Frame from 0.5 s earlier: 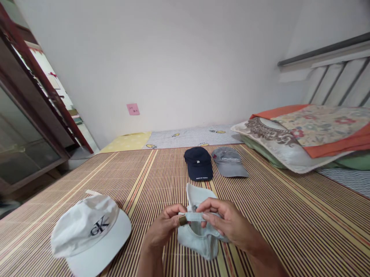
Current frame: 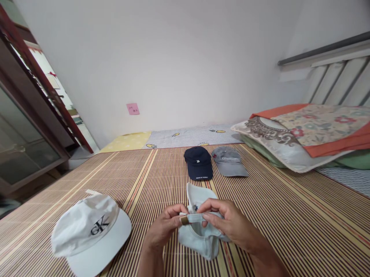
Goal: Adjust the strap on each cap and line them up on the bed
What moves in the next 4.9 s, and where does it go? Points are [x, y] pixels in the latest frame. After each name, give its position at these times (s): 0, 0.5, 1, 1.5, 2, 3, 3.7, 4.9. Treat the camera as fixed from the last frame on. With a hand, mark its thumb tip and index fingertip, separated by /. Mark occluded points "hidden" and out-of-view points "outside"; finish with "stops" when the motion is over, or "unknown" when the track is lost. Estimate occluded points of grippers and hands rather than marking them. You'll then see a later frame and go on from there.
left hand: [185, 217]/[187, 221] [189, 216]/[188, 222] [191, 216]/[190, 224] [193, 218]/[193, 225] [195, 225]/[195, 225] [195, 219]/[196, 226] [195, 217]/[195, 225] [196, 214]/[194, 222]
right hand: [200, 215]/[197, 216] [202, 217]/[198, 218] [201, 220]/[199, 222] [203, 221]/[202, 223] [204, 219]/[203, 222] [204, 219]/[203, 222] [202, 219]/[203, 221] [206, 219]/[210, 227]

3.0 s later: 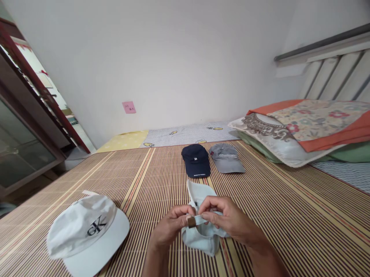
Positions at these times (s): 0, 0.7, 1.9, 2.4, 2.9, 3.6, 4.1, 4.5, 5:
left hand: [191, 216]/[193, 223] [191, 215]/[192, 222] [192, 212]/[191, 219] [194, 213]/[191, 220] [192, 213]/[188, 218] [194, 215]/[190, 221] [191, 210]/[191, 221] [179, 214]/[190, 213] [186, 217]/[181, 218]
right hand: [200, 217]/[200, 219] [198, 216]/[200, 218] [203, 216]/[207, 223] [203, 211]/[203, 222] [210, 219]/[207, 221] [202, 221]/[200, 224] [203, 220]/[199, 221] [210, 219]/[207, 221] [211, 221]/[217, 230]

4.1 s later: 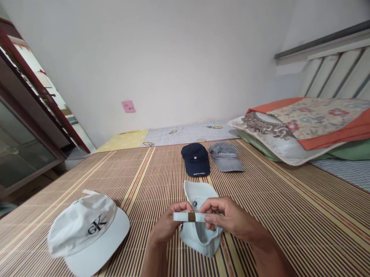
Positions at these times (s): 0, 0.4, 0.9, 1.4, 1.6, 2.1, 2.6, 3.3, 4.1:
left hand: [190, 209]/[190, 219] [178, 213]/[189, 211] [185, 216]/[180, 216] [185, 208]/[181, 214] [187, 209]/[183, 214] [198, 217]/[197, 212] [201, 220]/[195, 222] [198, 213]/[194, 220] [193, 213]/[190, 218]
right hand: [202, 218]/[199, 219] [210, 217]/[206, 219] [210, 219]/[216, 228] [212, 218]/[217, 222] [209, 220]/[203, 207] [201, 218]/[198, 218] [201, 218]/[200, 218] [204, 222]/[196, 214] [208, 214]/[203, 210]

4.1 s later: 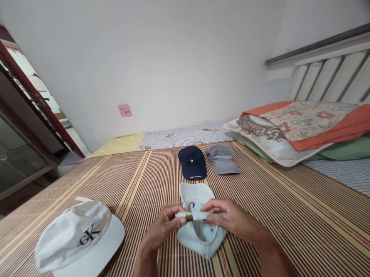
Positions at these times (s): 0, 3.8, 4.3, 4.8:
pale blue cap with polo logo: [199, 222] [191, 222] [205, 219] [206, 217]
right hand: [203, 218]/[199, 215] [218, 190]/[199, 192] [230, 180]/[214, 179] [231, 180]/[209, 180]

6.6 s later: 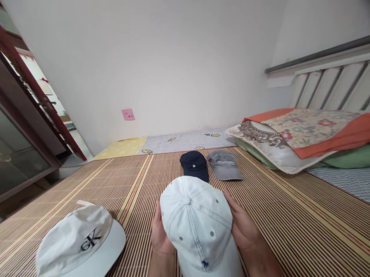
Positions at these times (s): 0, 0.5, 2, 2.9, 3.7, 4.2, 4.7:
pale blue cap with polo logo: [198, 226] [204, 223] [243, 202] [162, 172] [163, 163] [165, 170] [163, 171]
left hand: [161, 199]/[179, 193] [174, 203]/[185, 199] [230, 242]/[232, 222] [158, 201]/[158, 189] [162, 175]/[161, 171] [159, 180]/[160, 178] [159, 186]/[160, 186]
right hand: [219, 188]/[210, 189] [228, 186]/[216, 184] [293, 180]/[271, 171] [253, 184]/[238, 182] [247, 185]/[239, 183] stops

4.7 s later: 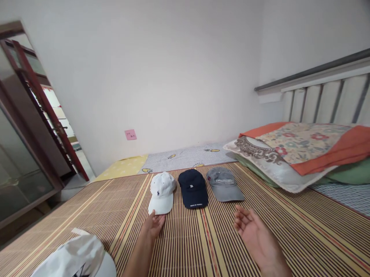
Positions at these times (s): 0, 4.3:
left hand: [157, 210]/[159, 209] [164, 212]/[151, 207]

